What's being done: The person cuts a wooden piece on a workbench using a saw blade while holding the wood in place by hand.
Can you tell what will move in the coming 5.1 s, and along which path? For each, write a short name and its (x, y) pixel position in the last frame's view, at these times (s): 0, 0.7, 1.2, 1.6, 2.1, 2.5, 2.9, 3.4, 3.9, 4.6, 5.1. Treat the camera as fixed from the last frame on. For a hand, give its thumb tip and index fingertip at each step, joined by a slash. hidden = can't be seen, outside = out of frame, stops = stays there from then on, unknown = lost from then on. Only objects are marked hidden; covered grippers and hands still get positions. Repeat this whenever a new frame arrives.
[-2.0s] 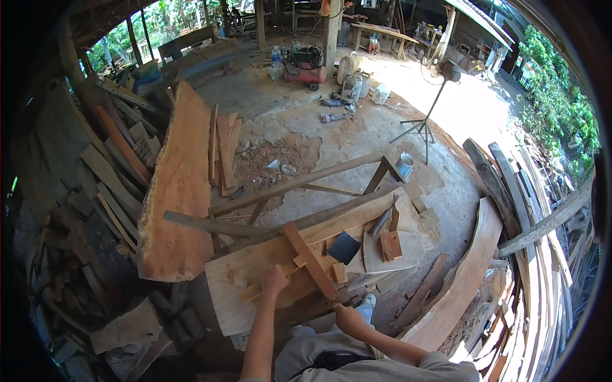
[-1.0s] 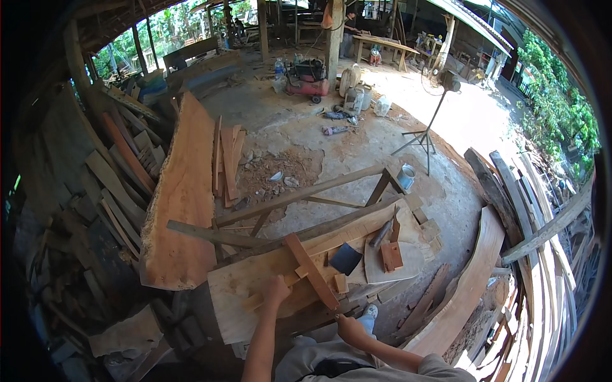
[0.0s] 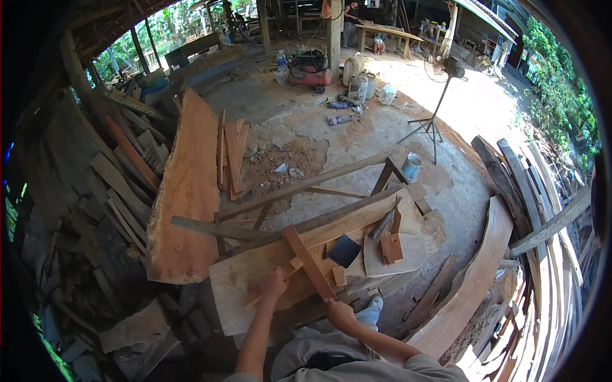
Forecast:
thin saw blade: (314, 285) (287, 261) (311, 280) (317, 287) (310, 276) (318, 288) (293, 257) (319, 287) (318, 290) (304, 269) (290, 256)
right hand: (329, 306)/(330, 304) (306, 283)/(308, 282) (326, 303)/(328, 301) (332, 309)/(333, 308) (324, 299)/(324, 295) (333, 309)/(332, 308) (309, 283)/(310, 282) (337, 314)/(339, 311) (337, 313)/(338, 313) (321, 292)/(322, 291) (307, 279)/(308, 277)

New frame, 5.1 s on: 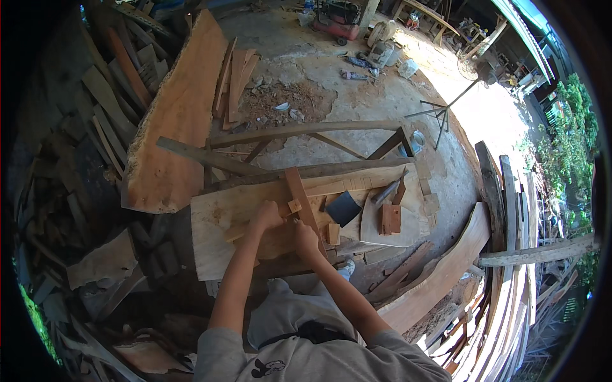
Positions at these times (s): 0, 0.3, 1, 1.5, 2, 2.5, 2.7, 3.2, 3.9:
thin saw blade: (286, 202) (307, 239) (304, 229) (302, 222) (296, 211) (316, 249) (284, 192) (283, 187) (301, 226)
left hand: (283, 222)/(273, 215) (285, 221)/(272, 214) (283, 223)/(276, 215) (282, 222)/(275, 213) (286, 217)/(281, 205) (282, 219)/(278, 212) (281, 219)/(277, 213) (279, 220)/(279, 211) (284, 229)/(280, 218)
right hand: (299, 231)/(300, 229) (315, 262)/(316, 260) (318, 259)/(320, 258) (313, 248)/(315, 249) (309, 239)/(310, 238) (329, 272)/(331, 274) (302, 228)/(304, 228) (300, 226)/(301, 224) (314, 252)/(315, 252)

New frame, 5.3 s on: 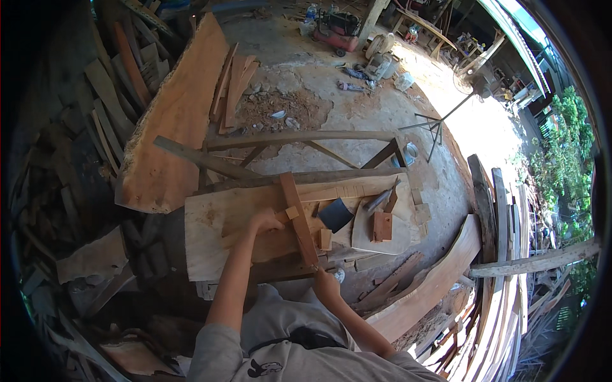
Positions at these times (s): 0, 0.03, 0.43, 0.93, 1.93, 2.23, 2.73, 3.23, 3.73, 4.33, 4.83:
thin saw blade: (303, 245) (301, 242) (295, 230) (279, 208) (286, 207) (304, 249) (298, 235) (301, 233) (290, 216) (310, 248) (303, 244)
right hand: (313, 269)/(315, 268) (312, 269)/(314, 268) (307, 253)/(310, 254) (294, 236)/(295, 236) (296, 237)/(297, 235) (316, 276)/(318, 277) (309, 262)/(310, 262) (310, 263)/(312, 262) (303, 248)/(304, 249) (326, 278)/(327, 277) (317, 274)/(319, 274)

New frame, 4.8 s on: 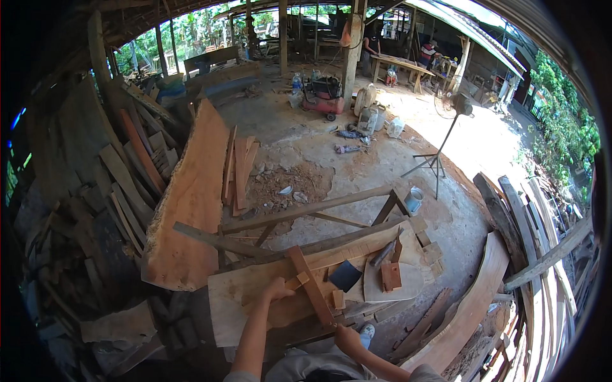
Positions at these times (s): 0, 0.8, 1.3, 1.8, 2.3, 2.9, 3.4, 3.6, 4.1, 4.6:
thin saw blade: (319, 307) (320, 308) (320, 309) (305, 289) (315, 303) (302, 285) (303, 287) (319, 307) (315, 300) (302, 286)
right hand: (336, 330)/(339, 331) (340, 333)/(341, 333) (338, 334)/(340, 335) (315, 308)/(317, 309) (327, 328)/(328, 327) (314, 308)/(316, 308) (315, 308)/(319, 307) (335, 327)/(339, 327) (332, 322)/(336, 324) (316, 306)/(320, 309)

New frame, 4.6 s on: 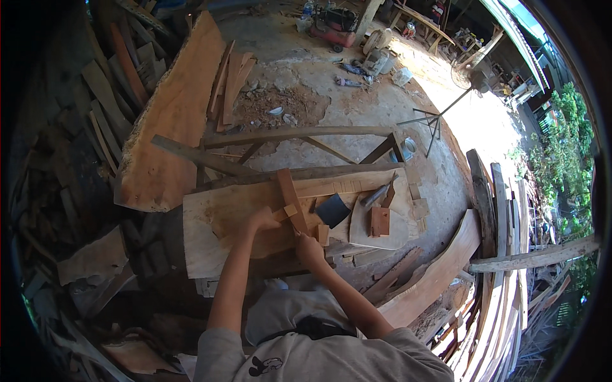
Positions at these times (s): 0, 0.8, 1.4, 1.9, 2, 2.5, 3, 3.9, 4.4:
thin saw blade: (287, 215) (297, 226) (298, 236) (295, 229) (284, 205) (281, 203) (274, 189) (293, 221) (295, 224)
right hand: (299, 239)/(302, 242) (309, 253)/(312, 255) (310, 260)/(312, 261) (309, 259)/(310, 259) (293, 232)/(295, 232) (294, 232)/(295, 232) (293, 229)/(294, 230) (303, 245)/(305, 249) (309, 252)/(311, 254)

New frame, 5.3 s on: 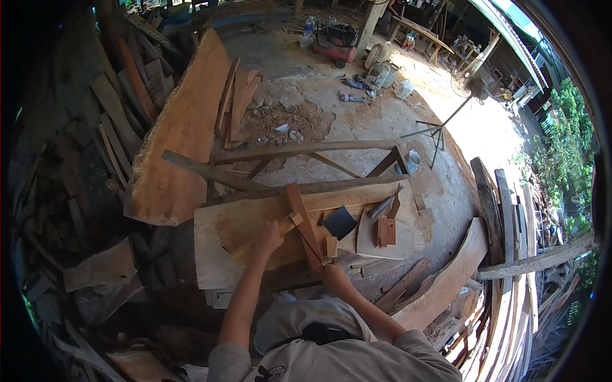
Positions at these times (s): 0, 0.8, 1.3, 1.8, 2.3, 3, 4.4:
thin saw blade: (307, 241) (293, 216) (290, 212) (303, 231) (288, 213) (277, 217) (297, 226)
left hand: (282, 236)/(274, 227) (279, 235)/(274, 229) (279, 234)/(274, 229) (280, 235)/(276, 231) (279, 235)/(271, 222) (270, 243)/(266, 235) (282, 236)/(277, 230)
right hand: (323, 268)/(325, 271) (305, 244)/(308, 244) (309, 246)/(310, 245) (317, 259)/(320, 258) (300, 239)/(302, 238) (296, 244)/(297, 244) (312, 250)/(314, 248)

